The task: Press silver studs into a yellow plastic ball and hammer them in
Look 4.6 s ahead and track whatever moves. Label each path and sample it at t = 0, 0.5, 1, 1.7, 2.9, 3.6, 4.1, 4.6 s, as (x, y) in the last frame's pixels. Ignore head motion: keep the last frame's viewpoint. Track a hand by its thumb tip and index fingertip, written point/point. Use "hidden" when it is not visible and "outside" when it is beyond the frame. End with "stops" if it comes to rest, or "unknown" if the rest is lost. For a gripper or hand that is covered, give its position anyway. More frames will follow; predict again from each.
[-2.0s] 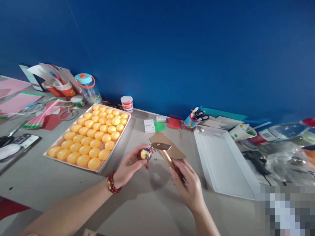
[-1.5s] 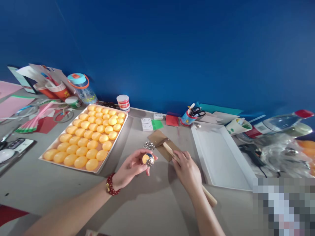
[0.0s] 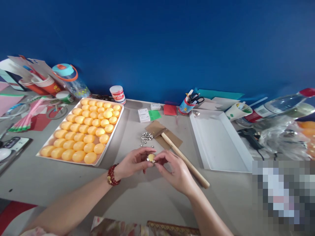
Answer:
left hand: (153, 164)/(157, 151) (151, 162)/(157, 153) (152, 160)/(156, 151) (153, 161)/(156, 155) (153, 164)/(157, 158) (154, 164)/(156, 160) (153, 163)/(156, 157) (152, 164)/(156, 154)
right hand: (159, 163)/(155, 163) (158, 164)/(156, 163) (160, 161)/(154, 161) (159, 164)/(157, 164) (159, 165)/(160, 169) (157, 165)/(156, 169) (157, 164)/(154, 161) (157, 167)/(152, 157)

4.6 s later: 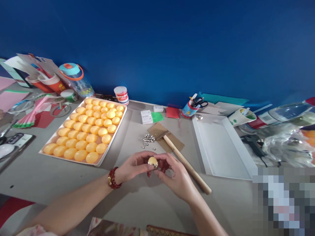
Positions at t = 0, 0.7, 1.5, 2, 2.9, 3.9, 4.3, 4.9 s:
left hand: (154, 167)/(159, 157) (155, 171)/(156, 158) (153, 170)/(156, 156) (154, 168)/(158, 157) (153, 166)/(160, 155) (150, 166)/(158, 161) (151, 168)/(159, 165) (150, 170)/(158, 165)
right hand: (158, 170)/(154, 160) (157, 170)/(155, 160) (155, 171)/(152, 157) (154, 170)/(153, 155) (153, 170)/(154, 158) (150, 176)/(150, 157) stops

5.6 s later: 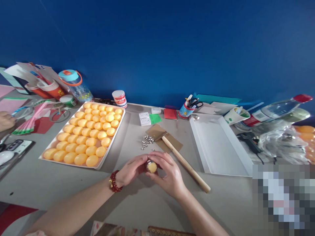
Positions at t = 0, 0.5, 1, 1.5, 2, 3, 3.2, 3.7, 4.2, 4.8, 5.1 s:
yellow ball with silver studs: (152, 167) (153, 166) (154, 166) (154, 163) (151, 159) (153, 163) (152, 164) (150, 168) stops
left hand: (146, 156)/(156, 160) (146, 157)/(157, 160) (150, 167)/(156, 160) (151, 165)/(156, 157) (151, 166)/(153, 152) (153, 171)/(154, 156) (153, 174)/(155, 155) (154, 179)/(157, 162) (153, 178)/(158, 161) (155, 179)/(159, 165) (156, 182)/(160, 167)
right hand: (147, 173)/(148, 157) (147, 174)/(148, 157) (149, 179)/(149, 158) (150, 172)/(149, 155) (157, 166)/(154, 151) (159, 160)/(156, 164) (158, 159)/(153, 168) (154, 162)/(151, 172) (157, 161)/(152, 173) (155, 162)/(151, 174) (153, 163)/(151, 176)

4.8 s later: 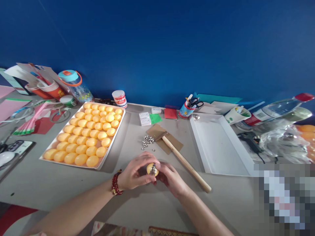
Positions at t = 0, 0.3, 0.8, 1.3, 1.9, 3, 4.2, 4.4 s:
yellow ball with silver studs: (153, 170) (152, 170) (154, 167) (150, 156) (143, 151) (151, 158) stops
silver stud: (154, 149) (154, 149) (154, 149) hidden hidden (159, 165) (155, 165) (155, 165)
left hand: (155, 179)/(160, 165) (157, 182)/(160, 168) (154, 177)/(159, 161) (147, 160)/(152, 148) (139, 147)/(146, 143) (148, 161)/(155, 152) (149, 159)/(157, 155) (149, 159)/(157, 155)
right hand: (155, 163)/(152, 175) (154, 164)/(152, 176) (159, 159)/(153, 172) (161, 154)/(153, 170) (158, 155)/(153, 152) (161, 164)/(161, 165) (156, 164)/(157, 168) (156, 164)/(157, 167)

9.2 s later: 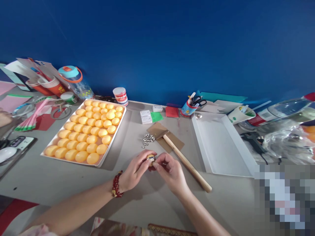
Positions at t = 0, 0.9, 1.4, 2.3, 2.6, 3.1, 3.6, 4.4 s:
yellow ball with silver studs: (151, 159) (150, 158) (146, 151) (141, 147) stops
wooden-handled hammer: (181, 157) (181, 157) (183, 156) (169, 160) stops
left hand: (149, 159)/(156, 155) (148, 157)/(157, 153) (143, 148)/(150, 143) (140, 142)/(144, 142) stops
right hand: (154, 162)/(157, 166) (169, 152)/(169, 148) (179, 150)/(175, 146) (167, 159)/(162, 158) (167, 159)/(162, 157) (169, 159)/(165, 156) (167, 160)/(163, 157) (167, 160)/(163, 158)

